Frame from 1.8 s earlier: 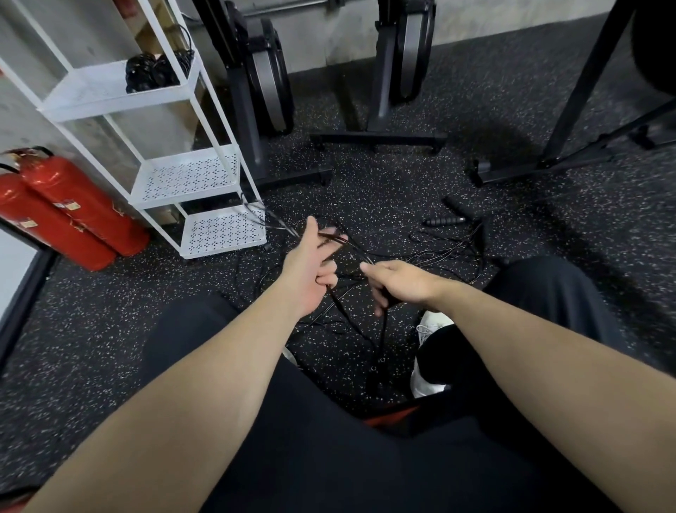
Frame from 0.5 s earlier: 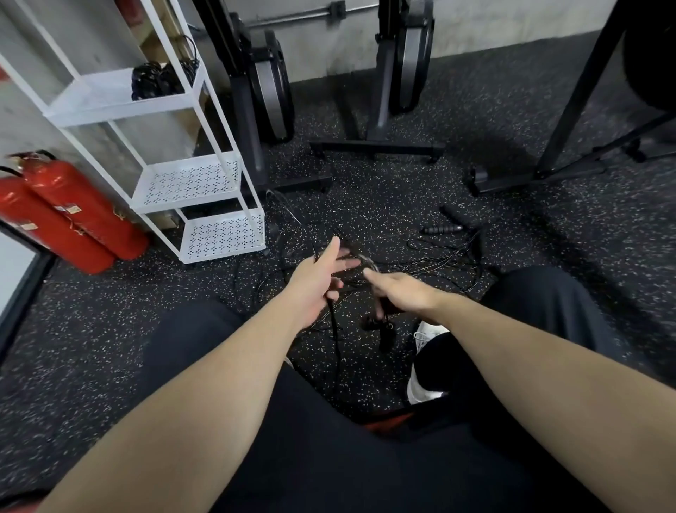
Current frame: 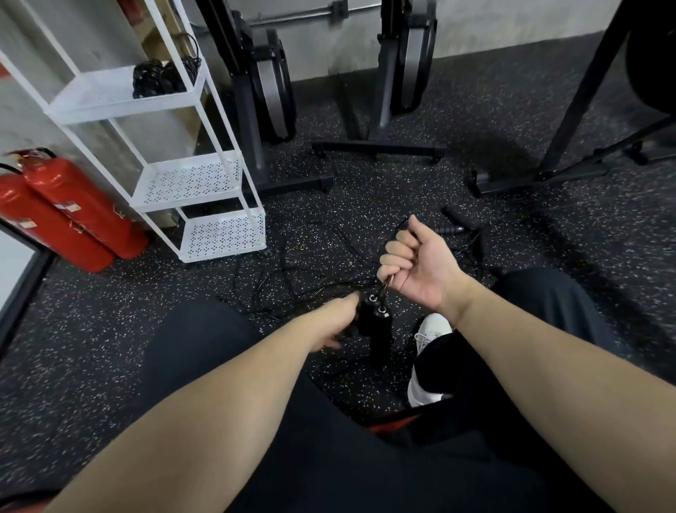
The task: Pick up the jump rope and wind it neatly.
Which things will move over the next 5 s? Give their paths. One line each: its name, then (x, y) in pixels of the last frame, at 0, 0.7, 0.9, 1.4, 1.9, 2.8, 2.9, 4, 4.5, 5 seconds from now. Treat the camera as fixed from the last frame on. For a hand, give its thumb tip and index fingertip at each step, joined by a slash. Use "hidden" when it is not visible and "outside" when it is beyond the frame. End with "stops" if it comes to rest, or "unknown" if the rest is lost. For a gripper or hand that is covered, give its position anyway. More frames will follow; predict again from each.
black jump rope with foam handles: (377, 323) (387, 290) (377, 275) (355, 258) (350, 278) (316, 242) (318, 242) (355, 275) (384, 316) (352, 299)
left hand: (363, 288)/(361, 304) (397, 320)/(384, 292) (382, 303)/(378, 284) (368, 275)/(354, 249) (364, 279)/(364, 272) (339, 244)/(330, 252) (342, 257)/(332, 255) (345, 300)/(361, 295) (358, 339)/(366, 293) (351, 321)/(349, 306)
right hand: (408, 220)/(417, 250) (459, 210)/(458, 232) (458, 219)/(450, 224) (409, 212)/(409, 215) (402, 228)/(405, 249) (349, 271)/(335, 256) (340, 282)/(329, 265) (379, 280)/(395, 285) (369, 284)/(394, 282) (342, 283)/(360, 297)

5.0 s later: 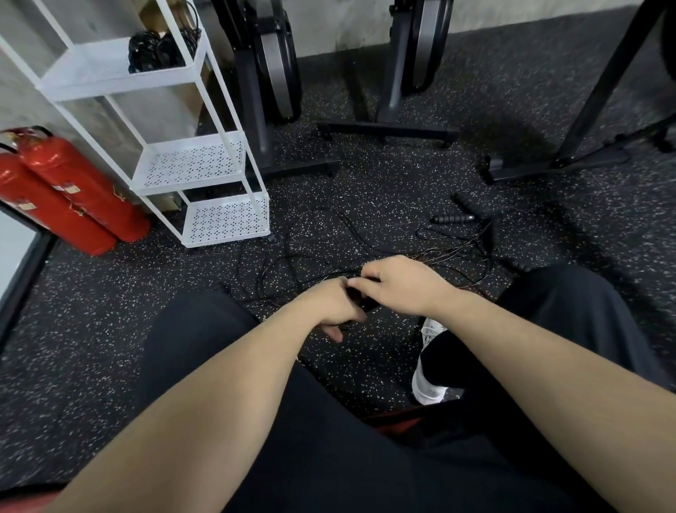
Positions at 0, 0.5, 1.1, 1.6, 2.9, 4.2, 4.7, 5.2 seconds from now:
black jump rope with foam handles: (360, 293) (354, 257) (352, 232) (341, 210) (387, 327) (360, 253) (367, 241) (359, 242)
left hand: (359, 315)/(357, 300) (361, 282)/(357, 263) (354, 255)/(356, 249) (327, 219)/(350, 230) (377, 325)/(370, 303) (364, 270)/(373, 253) (361, 236)/(381, 254) (353, 241)/(366, 251)
right hand: (351, 277)/(369, 292) (362, 261)/(362, 284) (376, 255)/(385, 275) (384, 248)/(375, 266) (377, 295)/(393, 291) (371, 248)/(384, 271) (375, 257)/(391, 280) (371, 260)/(386, 281)

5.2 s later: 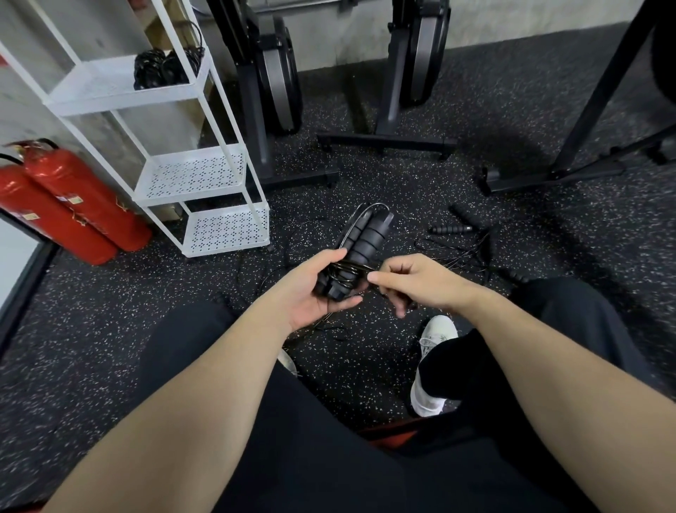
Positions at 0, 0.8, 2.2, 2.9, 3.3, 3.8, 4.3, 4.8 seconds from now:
black jump rope with foam handles: (355, 255) (336, 236) (382, 334) (355, 275) (351, 276) (350, 258) (335, 244) (316, 230)
left hand: (349, 254)/(362, 263) (327, 244)/(343, 250) (368, 341)/(369, 318) (364, 287)/(360, 263) (357, 277)/(359, 272) (351, 258)/(353, 246) (330, 235)/(346, 242) (305, 224)/(339, 226)
right hand: (366, 273)/(382, 293) (360, 272)/(384, 297) (371, 277)/(385, 283) (360, 277)/(372, 287) (361, 269)/(369, 294) (367, 258)/(376, 278) (382, 244)/(385, 278) (388, 267)/(382, 283)

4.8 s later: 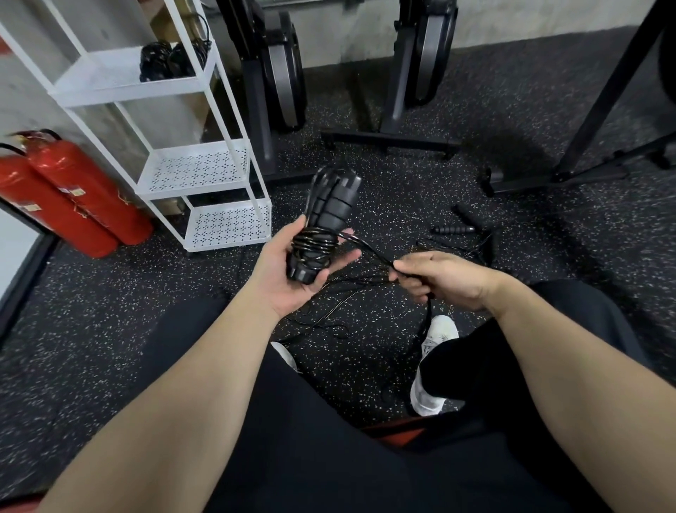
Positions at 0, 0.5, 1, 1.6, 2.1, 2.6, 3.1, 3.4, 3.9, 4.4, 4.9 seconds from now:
black jump rope with foam handles: (323, 226) (378, 318) (378, 324) (363, 287) (352, 285) (358, 267) (326, 242) (320, 236) (352, 272) (380, 319) (373, 299)
left hand: (313, 220)/(347, 223) (378, 316)/(377, 310) (382, 325)/(380, 292) (369, 292)/(363, 278) (365, 277)/(367, 275) (358, 240)/(371, 262) (318, 222)/(341, 234) (311, 222)/(338, 235) (353, 252)/(370, 277) (377, 326)/(387, 274) (376, 310)/(375, 293)
right hand: (394, 265)/(388, 282) (391, 295)/(385, 295) (376, 290)/(376, 288) (378, 259)/(387, 293) (367, 266)/(372, 288) (377, 257)/(387, 275) (386, 242)/(383, 270) (383, 254)/(382, 277) (385, 275)/(388, 286) (390, 295)/(386, 297) (369, 282)/(370, 286)

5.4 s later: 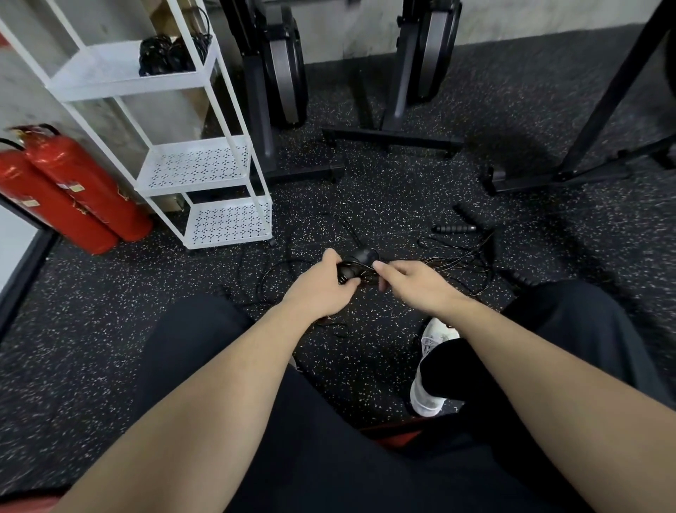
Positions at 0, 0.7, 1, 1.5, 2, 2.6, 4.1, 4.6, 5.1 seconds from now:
black jump rope with foam handles: (356, 269) (344, 265) (349, 264) (321, 244) (349, 279) (380, 324) (350, 297) (351, 285) (340, 234)
left hand: (358, 276)/(341, 266) (350, 257)/(353, 255) (351, 242)/(363, 253) (317, 222)/(352, 230) (357, 254)/(377, 285) (393, 337)/(384, 283) (376, 287)/(366, 287) (364, 249)/(377, 275) (362, 242)/(335, 238)
right hand: (375, 260)/(380, 290) (376, 255)/(377, 283) (377, 256)/(383, 270) (394, 258)/(382, 270) (385, 274)/(389, 282) (382, 305)/(383, 301) (371, 265)/(382, 291) (370, 264)/(378, 267) (390, 246)/(396, 273)

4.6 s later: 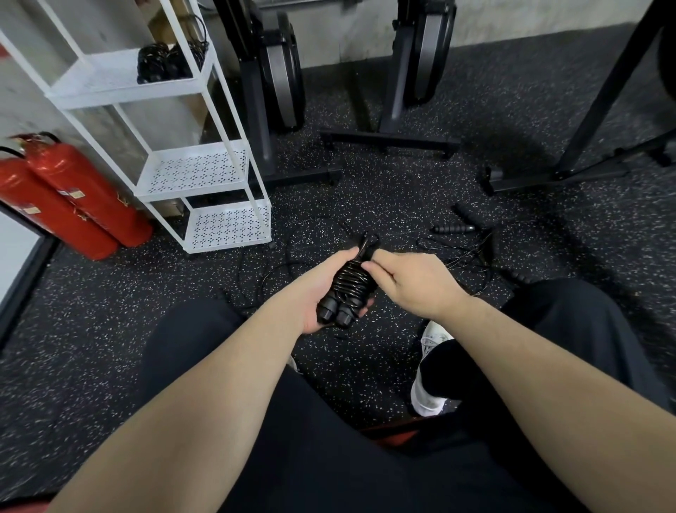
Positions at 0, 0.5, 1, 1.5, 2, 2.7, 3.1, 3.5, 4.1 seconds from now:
black jump rope with foam handles: (349, 286) (336, 236) (364, 246) (368, 247) (362, 271) (360, 276) (362, 278) (360, 286) (364, 288)
left hand: (361, 250)/(373, 276) (359, 243)/(331, 239) (383, 262)/(354, 240) (385, 261)/(359, 245) (379, 255)/(362, 249) (377, 260)/(360, 257) (377, 254)/(367, 254) (372, 252)/(368, 260) (376, 255)/(370, 266)
right hand: (366, 265)/(375, 268) (386, 247)/(393, 274) (402, 264)/(381, 279) (400, 244)/(398, 244) (401, 229)/(403, 229) (384, 256)/(389, 255) (387, 254)/(390, 254) (384, 257)/(383, 254) (389, 249)/(381, 241)

